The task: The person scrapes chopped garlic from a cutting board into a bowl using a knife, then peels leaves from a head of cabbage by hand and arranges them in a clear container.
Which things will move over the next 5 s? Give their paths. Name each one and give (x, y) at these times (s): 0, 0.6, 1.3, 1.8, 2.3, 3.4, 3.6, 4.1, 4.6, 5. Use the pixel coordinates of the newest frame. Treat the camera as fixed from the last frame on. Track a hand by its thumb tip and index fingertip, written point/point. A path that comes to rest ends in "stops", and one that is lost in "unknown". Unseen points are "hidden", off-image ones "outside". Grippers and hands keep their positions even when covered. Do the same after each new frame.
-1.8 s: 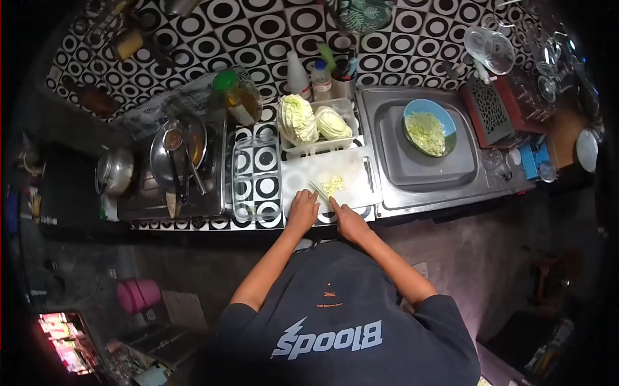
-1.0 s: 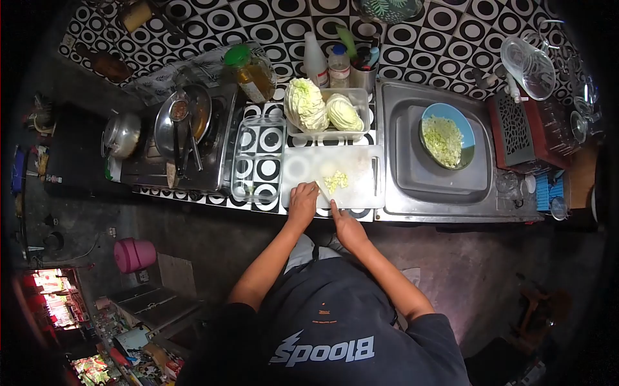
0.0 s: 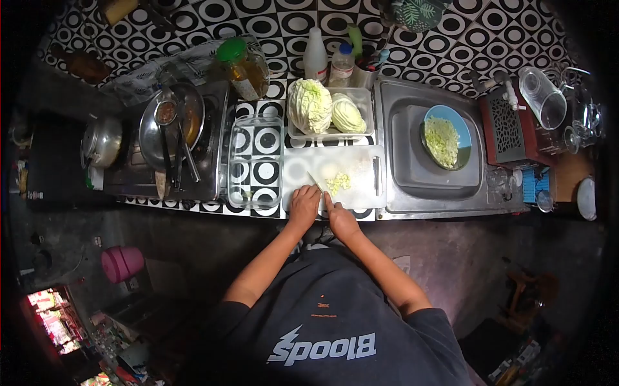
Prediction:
knife with purple handle: (320, 188) (330, 204) (327, 206) (330, 204) (329, 201) (329, 194) (327, 193) (318, 187) (327, 199) (324, 199)
left hand: (319, 197)/(320, 191) (317, 196)/(319, 192) (313, 198)/(315, 195) (312, 198)/(316, 195) (312, 199)/(316, 193) (314, 210)/(315, 193) (314, 210)/(314, 192) (316, 211)/(313, 192) (312, 212)/(314, 193) (307, 213)/(312, 195)
right hand: (334, 216)/(329, 191) (337, 232)/(336, 210) (336, 238)/(333, 213) (344, 232)/(338, 209) (347, 227)/(337, 206) (352, 213)/(339, 194) (350, 212)/(336, 193) (338, 211)/(327, 190) (341, 227)/(335, 205) (334, 227)/(331, 205)

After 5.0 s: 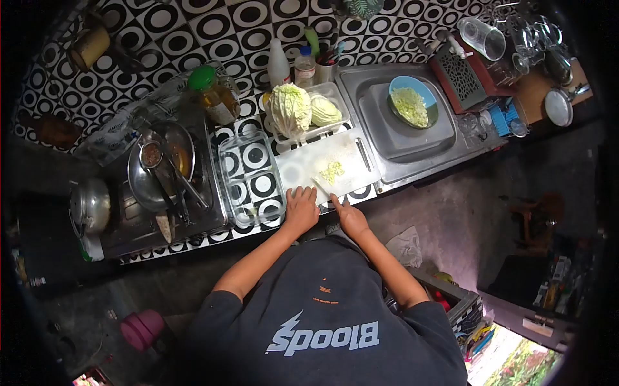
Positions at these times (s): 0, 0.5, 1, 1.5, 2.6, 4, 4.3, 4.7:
knife with purple handle: (325, 191) (321, 199) (319, 201) (320, 201) (322, 200) (314, 191) (320, 196) (310, 183)
right hand: (343, 214)/(333, 194) (336, 227)/(328, 205) (326, 231)/(325, 209) (325, 232)/(325, 210) (332, 228)/(328, 205) (331, 212)/(324, 192) (338, 219)/(329, 198) (325, 208)/(318, 186)

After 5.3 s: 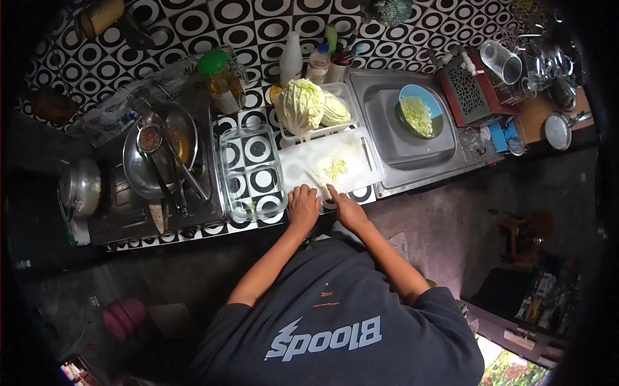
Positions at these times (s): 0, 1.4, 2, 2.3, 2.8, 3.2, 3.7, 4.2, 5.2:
knife with purple handle: (320, 182) (333, 191) (331, 191) (326, 188) (318, 187) (313, 185) (328, 189) (322, 193) (318, 187)
left hand: (320, 200)/(315, 191) (328, 195)/(326, 189) (328, 195)/(325, 190) (328, 194)/(326, 190) (327, 194)/(325, 190) (326, 193)/(325, 190) (312, 189)/(311, 183) (311, 203)/(312, 187) (312, 204)/(313, 186)
right hand: (341, 207)/(331, 184) (361, 205)/(342, 189) (356, 204)/(338, 190) (353, 202)/(335, 188) (344, 202)/(329, 187) (338, 202)/(324, 186) (351, 210)/(338, 190) (339, 218)/(330, 196) (337, 210)/(326, 189)

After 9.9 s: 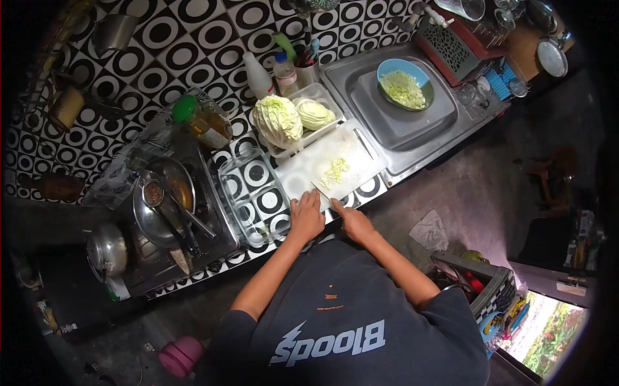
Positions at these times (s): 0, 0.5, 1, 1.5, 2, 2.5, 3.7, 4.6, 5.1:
knife with purple handle: (325, 194) (320, 191) (318, 190) (328, 195) (347, 178) (366, 137) (413, 161) (459, 108) (431, 107)
white plastic cutting board: (331, 167) (331, 167) (331, 167) (331, 167) (329, 166) (330, 168) (376, 191) (406, 120) (417, 106)
pile of chopped pale vegetable: (336, 171) (336, 171) (336, 171) (336, 171) (336, 171) (336, 171) (385, 197) (410, 114) (421, 98)
left hand: (320, 214)/(317, 192) (320, 215)/(316, 193) (320, 215)/(317, 192) (320, 213)/(312, 192) (320, 208)/(305, 194) (321, 214)/(300, 210) (345, 239)/(342, 238) (402, 173)/(389, 162) (434, 153)/(419, 148)
right hand: (346, 221)/(334, 198) (339, 217)/(329, 194) (337, 214)/(327, 191) (354, 217)/(338, 195) (371, 191)/(360, 178) (380, 151)/(384, 147) (425, 178)/(429, 174) (475, 125)/(468, 108) (455, 118)/(443, 108)

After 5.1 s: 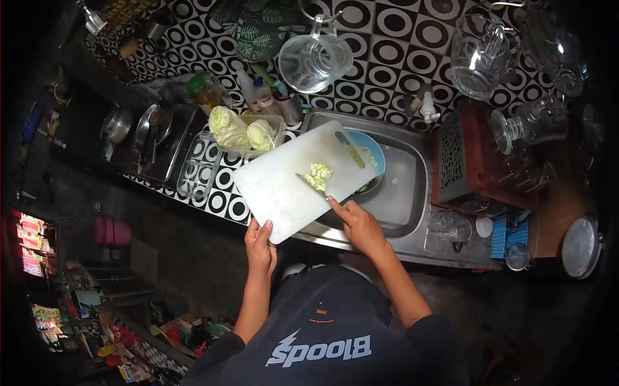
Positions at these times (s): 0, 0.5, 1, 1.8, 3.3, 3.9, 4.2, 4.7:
knife with purple handle: (317, 189) (351, 169) (358, 165) (364, 175) (367, 183) (296, 207) (294, 216) (287, 202)
white plastic cutting board: (306, 179) (303, 180) (303, 182) (300, 179) (289, 195) (255, 201) (251, 202) (242, 195)
pile of chopped pale vegetable: (317, 176) (351, 159) hidden hidden hidden hidden hidden hidden
left hand: (270, 221)/(268, 209) (266, 215)/(265, 203) (267, 216)/(267, 204) (253, 212)/(256, 203) (235, 218)/(243, 212) (218, 205)/(223, 205) (216, 203)/(215, 198) (210, 213)/(211, 199)
right hand: (347, 219)/(330, 198) (366, 197)/(358, 178) (371, 192)/(365, 174) (374, 184)/(371, 181) (368, 203)/(366, 200) (292, 222)/(296, 224) (288, 228)/(292, 231) (282, 218)/(287, 213)

